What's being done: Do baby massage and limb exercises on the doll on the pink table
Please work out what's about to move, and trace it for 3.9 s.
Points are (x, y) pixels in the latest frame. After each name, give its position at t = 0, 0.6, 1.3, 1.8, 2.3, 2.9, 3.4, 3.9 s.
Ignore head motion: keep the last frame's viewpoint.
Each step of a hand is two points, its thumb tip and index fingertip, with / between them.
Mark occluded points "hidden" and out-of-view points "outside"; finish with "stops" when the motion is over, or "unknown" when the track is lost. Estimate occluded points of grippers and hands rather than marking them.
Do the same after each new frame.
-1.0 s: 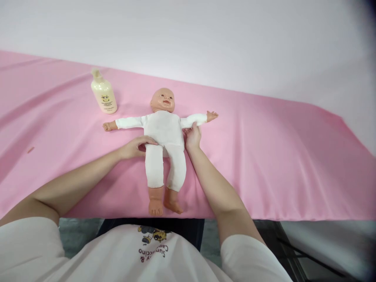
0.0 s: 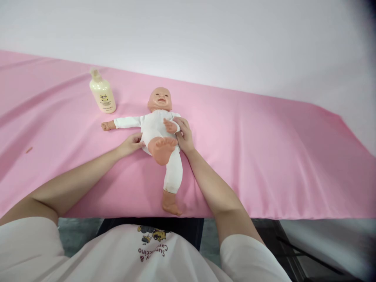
right hand: (176, 128)/(172, 121) (194, 118)/(190, 122) (174, 129)/(169, 123) (188, 120)/(186, 121) (189, 119)/(187, 121) (174, 127)/(170, 123) (192, 119)/(190, 122) (182, 122)/(180, 120)

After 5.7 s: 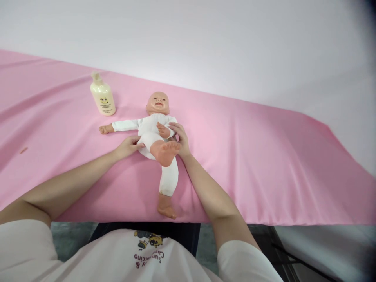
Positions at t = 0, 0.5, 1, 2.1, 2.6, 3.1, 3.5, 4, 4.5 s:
left hand: (148, 144)/(147, 145) (147, 151)/(149, 145) (147, 158)/(154, 147) (138, 137)/(139, 133) (138, 137)/(137, 128) (139, 138)/(137, 129) stops
right hand: (168, 135)/(167, 128) (186, 123)/(185, 124) unknown

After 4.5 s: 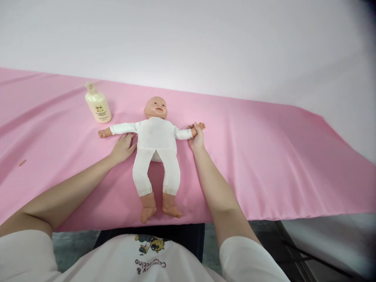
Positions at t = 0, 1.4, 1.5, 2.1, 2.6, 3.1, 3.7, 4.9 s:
left hand: (136, 143)/(135, 136) (135, 146)/(137, 138) (136, 146)/(137, 139) (133, 141)/(129, 131) (119, 125)/(112, 123) (107, 116)/(114, 119) (102, 118)/(108, 123) (92, 114)/(96, 116)
right hand: (196, 122)/(195, 126) (197, 122)/(195, 128) (200, 121)/(196, 128) (207, 122)/(197, 125) (197, 125)/(201, 125) (196, 129)/(203, 124) (191, 131)/(202, 125) (176, 134)/(187, 123)

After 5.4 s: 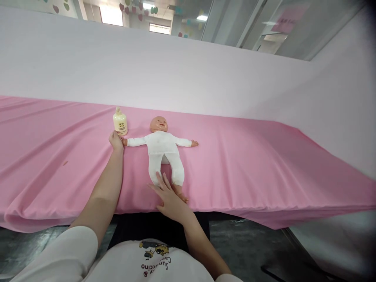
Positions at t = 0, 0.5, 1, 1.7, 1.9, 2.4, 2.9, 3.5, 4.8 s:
left hand: (114, 131)/(119, 133) (113, 133)/(117, 134) (114, 132)/(119, 134) (131, 136)/(132, 138) (131, 137)/(133, 139) (129, 135)/(132, 138) (125, 136)/(128, 138) (126, 139)/(128, 141) (160, 186)/(156, 173)
right hand: (159, 207)/(146, 186) (153, 207)/(148, 200) (150, 204)/(145, 204) (148, 200)/(144, 194) (139, 193)/(139, 190) (139, 201)/(136, 197) (167, 226)/(154, 209) (189, 204)/(183, 189) (154, 206)/(154, 182)

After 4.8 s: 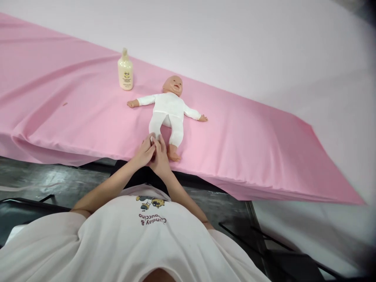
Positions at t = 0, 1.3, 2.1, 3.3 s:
left hand: (157, 143)/(155, 132) (157, 153)/(161, 138) (153, 151)/(159, 149) (177, 84)/(167, 71)
right hand: (149, 158)/(152, 138) (154, 153)/(154, 141) (163, 154)/(158, 151) (180, 112)/(178, 112)

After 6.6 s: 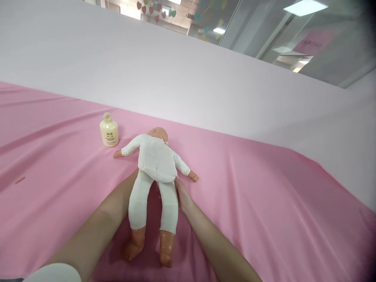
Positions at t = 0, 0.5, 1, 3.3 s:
baby doll with white body: (157, 164) (159, 165) (155, 168) (155, 185)
right hand: (175, 173)/(162, 173) (174, 173)/(167, 169) (168, 178)/(169, 166) (223, 182)/(206, 185)

